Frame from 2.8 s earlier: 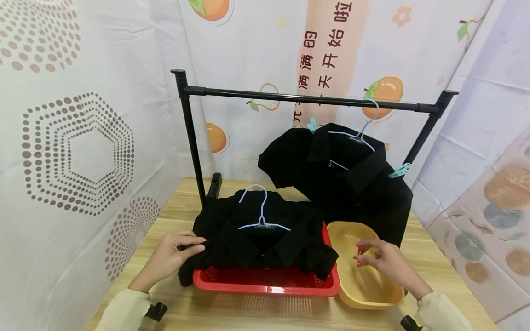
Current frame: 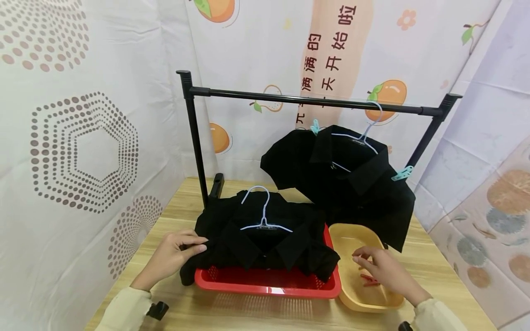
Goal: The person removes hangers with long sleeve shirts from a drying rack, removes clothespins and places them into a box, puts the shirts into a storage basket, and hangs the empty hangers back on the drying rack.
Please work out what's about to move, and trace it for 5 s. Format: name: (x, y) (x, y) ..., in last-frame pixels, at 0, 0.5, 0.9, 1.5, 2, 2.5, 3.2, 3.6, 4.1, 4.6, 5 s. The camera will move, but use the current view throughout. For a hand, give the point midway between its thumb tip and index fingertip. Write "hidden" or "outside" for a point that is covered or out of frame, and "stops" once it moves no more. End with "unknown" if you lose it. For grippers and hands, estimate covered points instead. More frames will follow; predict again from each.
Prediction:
light blue wire hanger: (265, 232) (264, 233) (264, 232) (264, 229) (260, 220) (256, 218) (248, 214) (241, 214) (231, 217) stops
black long sleeve shirt: (263, 240) (263, 240) (263, 239) (264, 238) (265, 232) (265, 230) stops
left hand: (203, 248) (203, 248) (203, 248) (203, 244) (211, 231) (227, 221) (237, 218) (231, 215) (217, 217) stops
right hand: (353, 262) (334, 256) (331, 261) (334, 253) (334, 244) (330, 242) (324, 239) (323, 238) (335, 231) (321, 236) (325, 227)

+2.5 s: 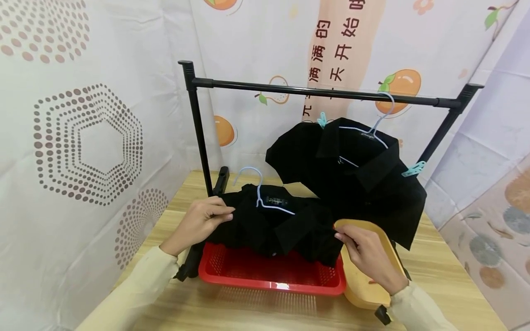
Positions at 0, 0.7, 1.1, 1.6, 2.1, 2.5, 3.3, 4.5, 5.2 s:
light blue wire hanger: (259, 214) (252, 210) (245, 209) (234, 212) (236, 213) (235, 213) (236, 212) (236, 209) (233, 209)
left hand: (230, 216) (240, 214) (234, 211) (220, 212) (224, 213) stops
right hand: (336, 240) (329, 237) (328, 235) (341, 228) (326, 233) (330, 224) (324, 223) (335, 224) unknown

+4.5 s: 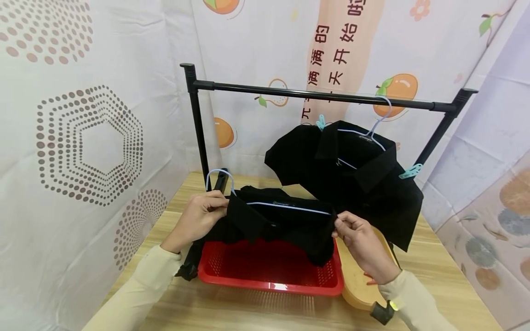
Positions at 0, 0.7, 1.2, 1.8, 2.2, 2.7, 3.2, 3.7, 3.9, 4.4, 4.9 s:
light blue wire hanger: (236, 210) (233, 209) (242, 213) (240, 213) (239, 213) (243, 217) (243, 218) (251, 219) (258, 219) (280, 216) (296, 214)
black long sleeve shirt: (268, 222) (266, 220) (263, 225) stops
left hand: (228, 210) (224, 210) (234, 216) (231, 213) (230, 213) (232, 215) (232, 215) (234, 219) (235, 219) (231, 222) (228, 223)

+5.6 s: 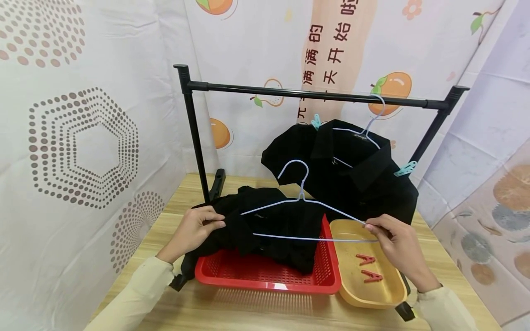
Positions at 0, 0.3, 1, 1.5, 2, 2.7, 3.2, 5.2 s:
light blue wire hanger: (301, 213) (311, 211) (315, 203) (317, 202) (321, 201) (337, 190) (371, 177) hidden
left hand: (222, 225) (218, 227) (218, 248) (214, 240) (201, 244) stops
right hand: (368, 231) (378, 230) (380, 229) (381, 229) (385, 228) (402, 222) (437, 215) unknown

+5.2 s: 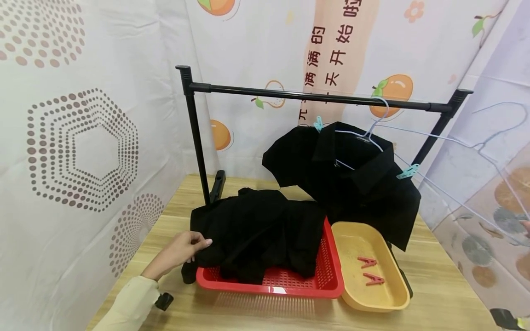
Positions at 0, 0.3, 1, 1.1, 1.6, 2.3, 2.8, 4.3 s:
light blue wire hanger: hidden (451, 157) (405, 159) stops
left hand: (204, 248) (204, 249) (204, 248) (204, 248) (204, 248) (204, 249) (204, 248) (197, 236)

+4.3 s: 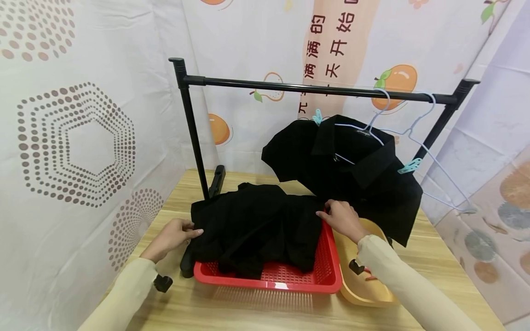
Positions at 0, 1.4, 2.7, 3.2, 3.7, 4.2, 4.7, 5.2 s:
black long sleeve shirt: (258, 230) (263, 229) (264, 221) (263, 226) (264, 230) (264, 230) (264, 228) (266, 236)
left hand: (195, 232) (219, 217) (223, 179) (230, 225) (228, 210) (223, 200) (223, 189) (225, 219)
right hand: (321, 212) (302, 225) (297, 182) (293, 223) (298, 217) (293, 199) (296, 193) (300, 212)

